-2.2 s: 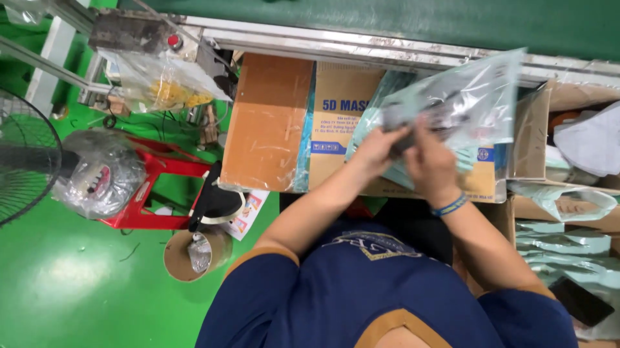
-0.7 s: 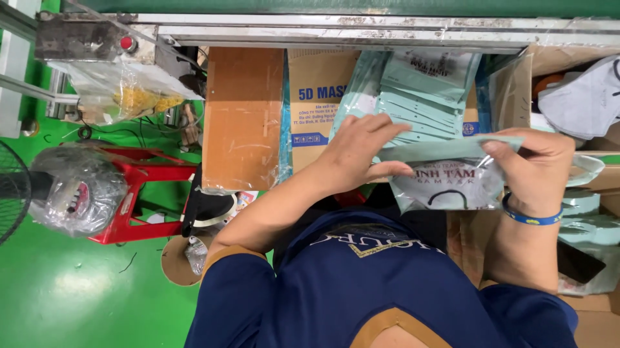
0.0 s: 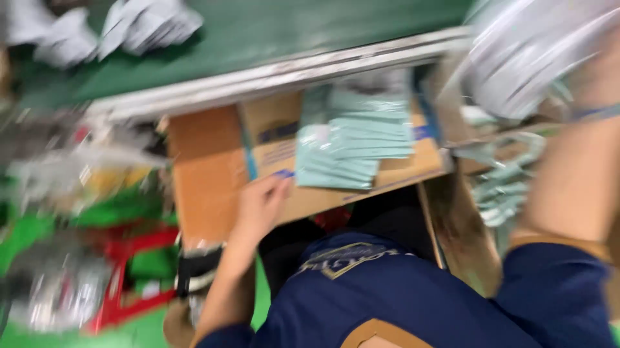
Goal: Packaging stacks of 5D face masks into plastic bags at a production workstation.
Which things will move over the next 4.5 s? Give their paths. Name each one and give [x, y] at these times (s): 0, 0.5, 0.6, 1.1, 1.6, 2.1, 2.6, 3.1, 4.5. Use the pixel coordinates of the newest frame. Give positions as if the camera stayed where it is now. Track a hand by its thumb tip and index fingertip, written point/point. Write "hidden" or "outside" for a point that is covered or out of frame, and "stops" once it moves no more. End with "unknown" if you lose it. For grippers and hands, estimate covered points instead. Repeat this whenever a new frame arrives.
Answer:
stack of gray face masks: [150, 24] [150, 24] [162, 33] [208, 34] [261, 167] [264, 190] [259, 176] [284, 175] [322, 137]
mint-green printed plastic bag: [370, 95] [370, 95] [370, 95] [370, 95] [370, 95] [370, 95] [370, 95] [364, 92] [361, 108]
left hand: [287, 183]/[285, 191] [189, 81]/[141, 36] [174, 61]/[137, 15] [202, 30]/[191, 24] [268, 189]/[252, 146] [276, 202]/[253, 165] [258, 222]/[227, 166] [278, 185]/[277, 142] [328, 142]/[322, 123]
right hand: [542, 7]/[541, 17] [521, 117]/[501, 100] [512, 120]/[498, 117] [297, 129]/[288, 99] [294, 175]/[292, 155] [279, 201]/[265, 177] [288, 193]/[280, 188] [370, 122]/[368, 115] [342, 146]/[333, 115]

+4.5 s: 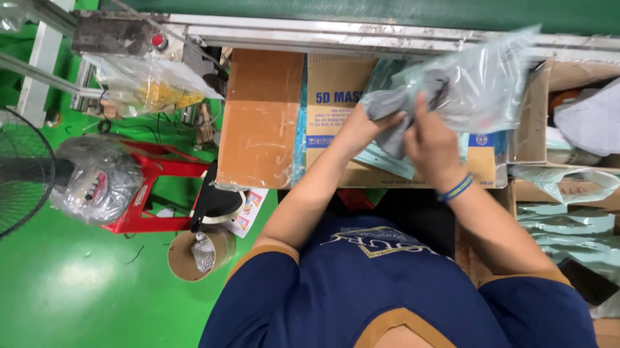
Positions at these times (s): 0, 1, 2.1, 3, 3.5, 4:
stack of gray face masks: [405, 108] [431, 156] [421, 192] hidden hidden hidden
mint-green printed plastic bag: [475, 85] [459, 141] [433, 173] hidden hidden hidden
stack of gray face masks: hidden hidden hidden outside outside [369, 125]
left hand: [403, 118]/[401, 97] [416, 166]/[428, 155] [402, 166]/[390, 159] outside outside [340, 103]/[317, 52]
right hand: [416, 126]/[426, 89] [415, 186]/[407, 151] [448, 159]/[439, 153] unknown

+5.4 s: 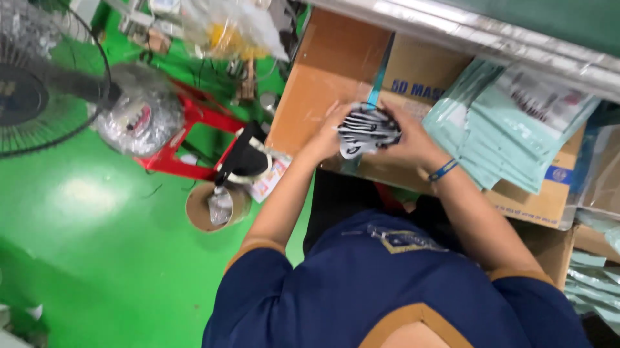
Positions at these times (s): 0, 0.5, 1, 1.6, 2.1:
stack of gray face masks: [366, 130] [364, 136] [368, 132] [366, 124] [468, 177]
left hand: [362, 137]/[360, 106] [352, 142]/[355, 110] [357, 134]/[358, 114] [357, 128]/[361, 109] [468, 180]/[467, 156]
right hand: [373, 153]/[383, 102] [376, 159]/[385, 106] [370, 144]/[369, 129] [516, 131]/[515, 119] [518, 124]/[534, 114]

